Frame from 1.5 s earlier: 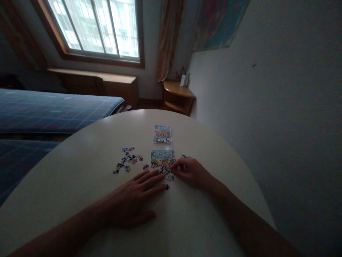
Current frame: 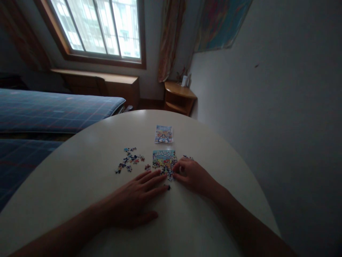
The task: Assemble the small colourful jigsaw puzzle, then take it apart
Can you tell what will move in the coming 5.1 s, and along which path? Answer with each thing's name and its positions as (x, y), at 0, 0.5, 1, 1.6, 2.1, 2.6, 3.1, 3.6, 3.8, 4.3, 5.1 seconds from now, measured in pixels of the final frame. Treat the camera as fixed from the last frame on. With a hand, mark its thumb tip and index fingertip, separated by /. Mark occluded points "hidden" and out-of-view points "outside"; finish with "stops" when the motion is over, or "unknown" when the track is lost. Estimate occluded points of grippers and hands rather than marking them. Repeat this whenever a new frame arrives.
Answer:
black jigsaw piece: (168, 188) (167, 194) (165, 199) stops
pale lilac jigsaw piece: (170, 178) (171, 180) (175, 191) (182, 188) stops
pink and blue jigsaw piece: (142, 158) (142, 158) (142, 158) (142, 158) (142, 158) (142, 158) (142, 158) (142, 158) (142, 158) (140, 165) (151, 169)
left hand: (154, 216)/(171, 189) (154, 217)/(169, 198) (149, 192)/(155, 190) (145, 173)/(146, 174) (141, 168)/(142, 170) (141, 169)/(146, 160) (128, 159)/(130, 153) (136, 161)/(140, 157) (139, 162)/(146, 158) (139, 164)/(141, 166) (148, 169)/(152, 172)
right hand: (174, 175)/(174, 174) (172, 176)/(170, 176) (181, 191)/(177, 193) (193, 168)/(191, 169) (196, 166)/(191, 165) (185, 165)/(180, 159) (186, 165)/(183, 156) (186, 165)/(184, 157) (186, 165)/(184, 157) (187, 166)/(184, 158) (175, 169)/(171, 162)

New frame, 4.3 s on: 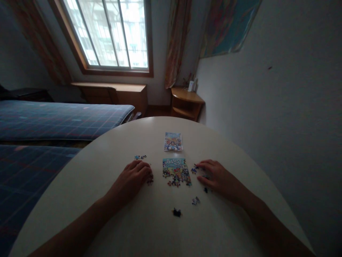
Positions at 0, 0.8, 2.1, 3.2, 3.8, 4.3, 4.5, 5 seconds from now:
pink and blue jigsaw piece: (151, 175) (163, 180) (163, 177) (166, 175) (166, 174) (167, 173) (168, 174) hidden
left hand: (149, 173)/(151, 175) (159, 179)/(162, 181) (159, 179)/(161, 176) (161, 178)/(164, 180) (161, 176)/(163, 177) (162, 177)/(164, 175) (163, 180)/(167, 178) (164, 183)/(172, 179)
right hand: (199, 176)/(195, 167) (186, 180)/(182, 172) (171, 178)/(167, 174) (170, 179)/(167, 179) (169, 180)/(167, 177) (175, 178)/(173, 175) (173, 181)/(170, 177) (176, 185)/(172, 178)

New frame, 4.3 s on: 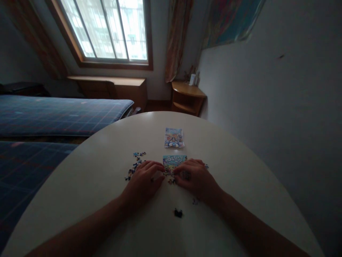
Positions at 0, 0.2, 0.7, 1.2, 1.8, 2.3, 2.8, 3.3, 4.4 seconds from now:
left hand: (162, 175)/(165, 173) (164, 178)/(168, 177) (165, 181)/(172, 177) (165, 180)/(170, 178) (165, 177)/(167, 178) (168, 178)/(169, 177) (166, 175)/(166, 178) (162, 178)/(163, 180) (161, 175)/(163, 175)
right hand: (176, 176)/(174, 173) (174, 179)/(171, 175) (177, 183)/(173, 176) (176, 185)/(172, 178) (174, 180)/(173, 177) (173, 179)/(173, 177) (173, 177)/(172, 177) (173, 180)/(171, 176) (169, 179)/(167, 175)

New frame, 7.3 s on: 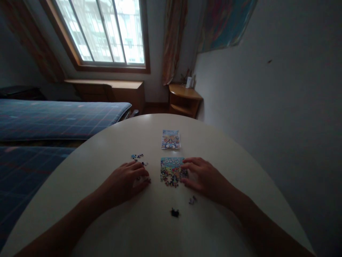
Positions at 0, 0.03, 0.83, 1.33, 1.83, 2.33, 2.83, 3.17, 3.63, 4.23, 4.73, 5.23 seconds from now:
reddish patterned jigsaw piece: hidden hidden hidden (140, 171) (140, 171) (141, 171) (142, 171) (144, 175) (159, 183) (165, 178) stops
left hand: (147, 181)/(148, 180) (147, 181)/(148, 181) (146, 176)/(147, 177) (132, 160)/(132, 161) (135, 163)/(135, 163) (141, 172)/(142, 172) (142, 173)/(144, 173) (145, 176)/(144, 177) (162, 182)/(158, 184) (159, 187)/(169, 179) stops
right hand: (183, 179)/(180, 168) (186, 176)/(182, 166) (203, 165)/(198, 163) (207, 164)/(204, 166) (203, 166)/(201, 167) (203, 167)/(201, 167) (197, 165)/(195, 165) (185, 174)/(182, 175) (163, 193)/(161, 185) (168, 181)/(168, 175) (170, 188)/(167, 178) (170, 186)/(165, 178)

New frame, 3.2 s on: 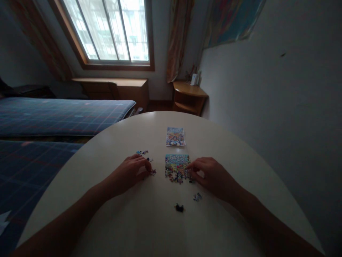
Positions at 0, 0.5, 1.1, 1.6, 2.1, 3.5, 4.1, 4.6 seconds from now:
reddish patterned jigsaw piece: (149, 171) (165, 179) (170, 174) (169, 174) (170, 174) (170, 173) hidden hidden
left hand: (150, 171)/(149, 173) (167, 178)/(163, 180) (164, 182)/(174, 176) (164, 181)/(175, 177) (162, 183)/(175, 177) (164, 190)/(174, 181) stops
right hand: (189, 171)/(187, 171) (168, 188)/(166, 181) (173, 177)/(173, 171) (175, 184)/(172, 174) (175, 182)/(170, 175) (180, 190)/(170, 176) (177, 199)/(169, 174) (177, 199)/(168, 175)

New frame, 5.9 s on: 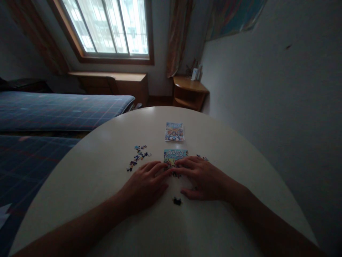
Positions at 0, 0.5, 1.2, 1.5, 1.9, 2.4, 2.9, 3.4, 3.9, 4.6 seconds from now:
left hand: (164, 183)/(176, 170) (163, 180)/(173, 171) (144, 162)/(146, 159) (142, 160)/(144, 158) (140, 155)/(140, 156) (152, 168)/(154, 165) (152, 165)/(157, 165) (136, 155)/(138, 149) (133, 152)/(134, 150) (136, 168)/(136, 163)
right hand: (182, 192)/(170, 170) (183, 192)/(170, 169) (187, 177)/(180, 165) (198, 160)/(192, 153) (201, 159)/(194, 153) stops

